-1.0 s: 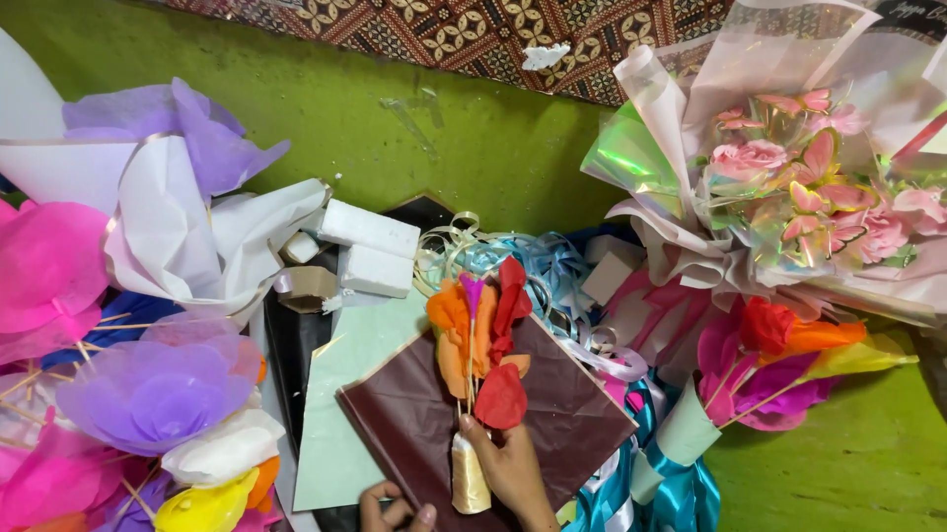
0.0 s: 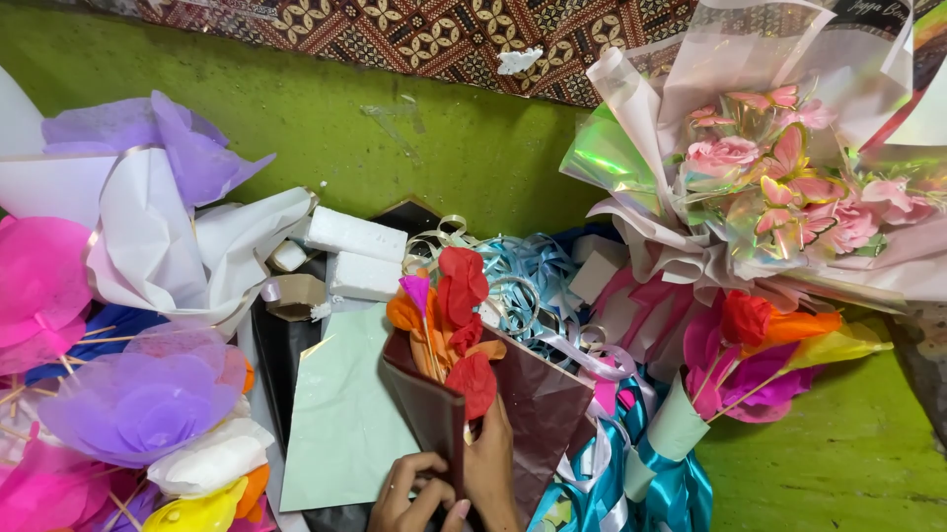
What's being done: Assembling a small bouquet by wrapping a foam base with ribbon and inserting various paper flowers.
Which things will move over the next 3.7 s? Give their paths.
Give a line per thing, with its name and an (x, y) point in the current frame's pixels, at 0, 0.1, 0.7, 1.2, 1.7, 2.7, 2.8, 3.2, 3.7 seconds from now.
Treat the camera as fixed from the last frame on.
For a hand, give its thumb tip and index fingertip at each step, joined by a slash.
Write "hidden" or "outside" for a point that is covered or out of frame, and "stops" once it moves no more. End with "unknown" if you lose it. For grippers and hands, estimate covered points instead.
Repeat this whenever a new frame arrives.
red and orange paper flower bouquet: (448, 337) (450, 334) (421, 315) (422, 316) (431, 298) (411, 304) (379, 301) (374, 298) (296, 275)
maroon wrapping paper: (485, 417) (483, 417) (474, 410) (479, 410) (482, 406) (485, 411) (476, 403) (469, 395) (466, 386)
left hand: (463, 494)/(449, 509) (469, 494)/(458, 499) (447, 476)/(468, 451) (449, 465)/(457, 449) (464, 467)/(475, 437) (448, 416)/(438, 399) (441, 411)/(424, 392) (445, 405)/(407, 366) (425, 377)/(405, 343)
right hand: (453, 407)/(473, 366) (457, 402)/(478, 360) (456, 450)/(452, 405) (451, 474)/(444, 410) (459, 433)/(455, 400) (456, 418)/(454, 415) (455, 418)/(454, 418) (449, 428)/(451, 425) (468, 465)/(444, 473)

